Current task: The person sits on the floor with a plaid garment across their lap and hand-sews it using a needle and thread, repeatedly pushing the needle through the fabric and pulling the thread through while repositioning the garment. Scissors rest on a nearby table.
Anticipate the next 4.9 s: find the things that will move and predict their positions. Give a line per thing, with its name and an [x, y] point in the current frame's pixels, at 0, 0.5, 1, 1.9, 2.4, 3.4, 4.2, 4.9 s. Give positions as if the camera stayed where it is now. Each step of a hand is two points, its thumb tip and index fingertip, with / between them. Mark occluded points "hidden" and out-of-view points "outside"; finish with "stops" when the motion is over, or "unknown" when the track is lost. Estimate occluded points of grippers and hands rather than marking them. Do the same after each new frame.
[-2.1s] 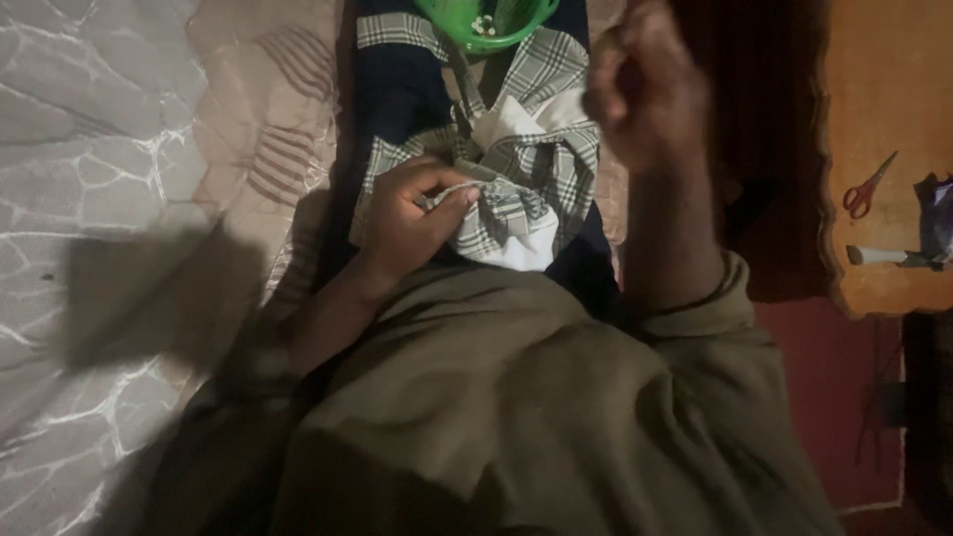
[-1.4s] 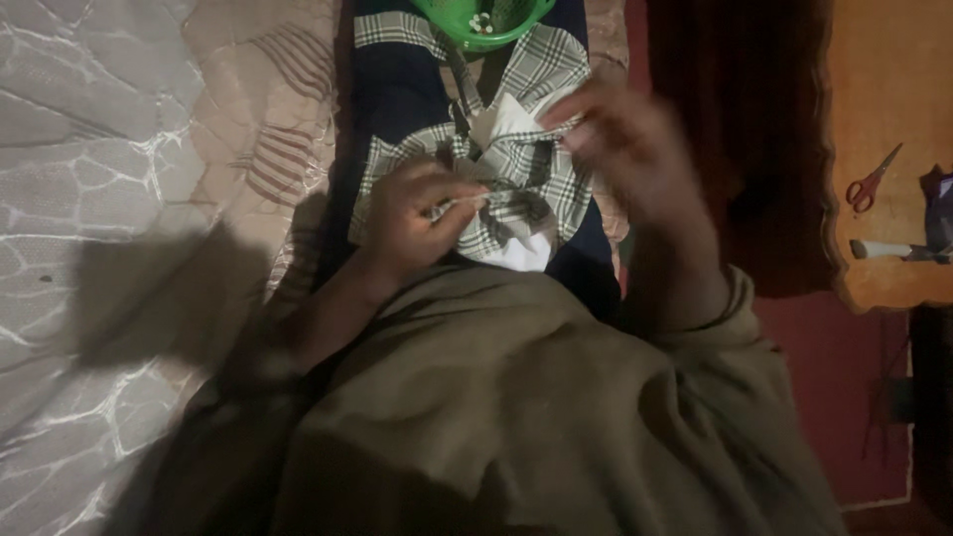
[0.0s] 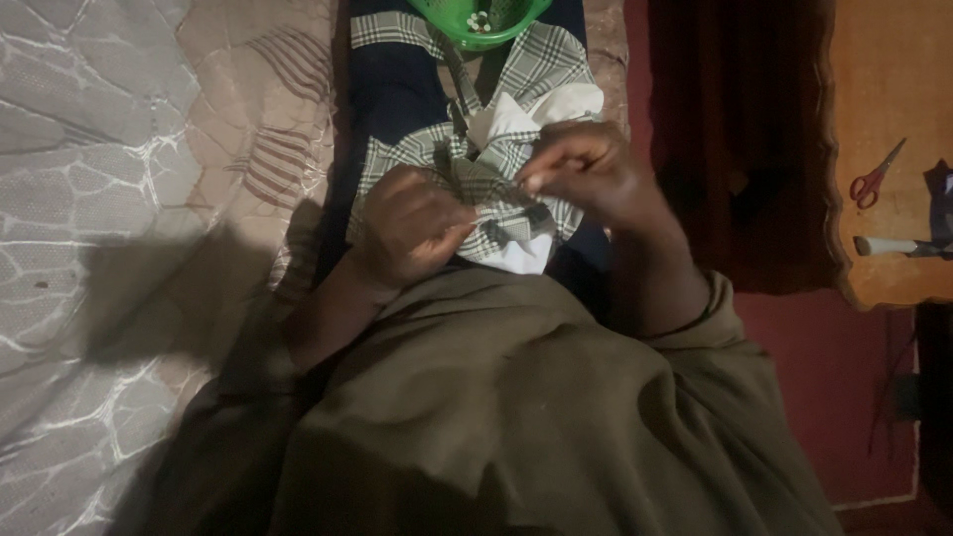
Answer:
sewing needle with thread: [518, 188] hidden hidden [501, 189] [494, 204] [482, 193] [498, 146] [475, 185]
left hand: [475, 216]/[468, 215] [474, 215]/[464, 213] [476, 218]/[468, 215] [473, 219]/[468, 220] [477, 232]/[468, 221] [473, 195]/[466, 197] [455, 178]/[452, 185] [474, 197]/[476, 189]
right hand: [534, 182]/[528, 181] [847, 30]/[810, 34] [815, 26]/[793, 24] [540, 187]/[523, 177] [525, 189]/[507, 190] [499, 201]/[477, 200] [499, 163]/[496, 139] [484, 190]/[489, 185]

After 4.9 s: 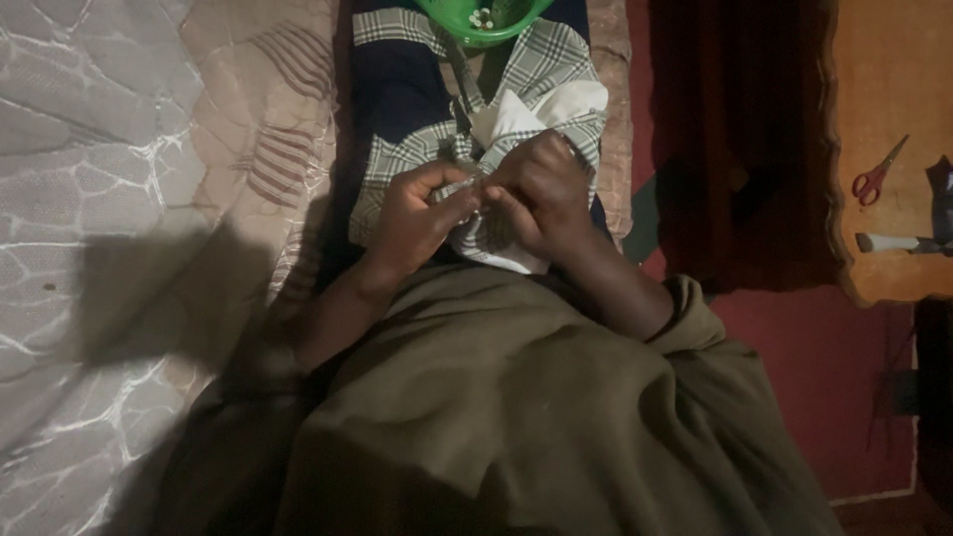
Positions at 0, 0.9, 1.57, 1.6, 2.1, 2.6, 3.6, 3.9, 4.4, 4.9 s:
sewing needle with thread: [481, 183] [478, 187] [732, 100] [731, 119] [487, 189] [616, 165] [506, 190] [496, 189] [479, 187] [488, 208]
right hand: [490, 189]/[496, 183] [487, 193]/[497, 184] [735, 110]/[726, 111] [757, 108]/[748, 108] [503, 197]/[502, 179] [641, 166]/[639, 169] [517, 189]/[522, 190] [640, 187]/[636, 187] [487, 224]/[492, 189] [493, 203]/[500, 200]

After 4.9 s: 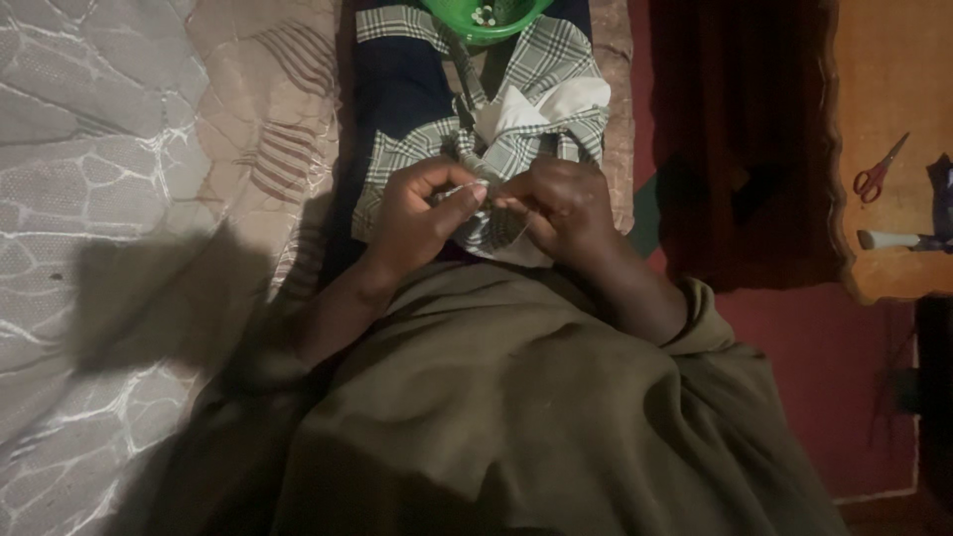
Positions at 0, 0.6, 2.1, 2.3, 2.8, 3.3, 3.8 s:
plaid garment: [502, 162] [503, 166] [507, 166] [508, 167] [511, 178] [519, 178] [521, 175]
left hand: [477, 191]/[481, 193] [481, 200]/[474, 169] [481, 250]/[478, 232] [476, 265]/[473, 249] [396, 252]/[389, 250] [505, 222]/[489, 196] [502, 241]/[489, 210]
right hand: [498, 196]/[505, 193] [532, 181]/[526, 177] [554, 172]/[551, 168] [557, 176]/[556, 170] [572, 160]/[571, 161] [564, 177]/[563, 175] [561, 177]/[564, 168]

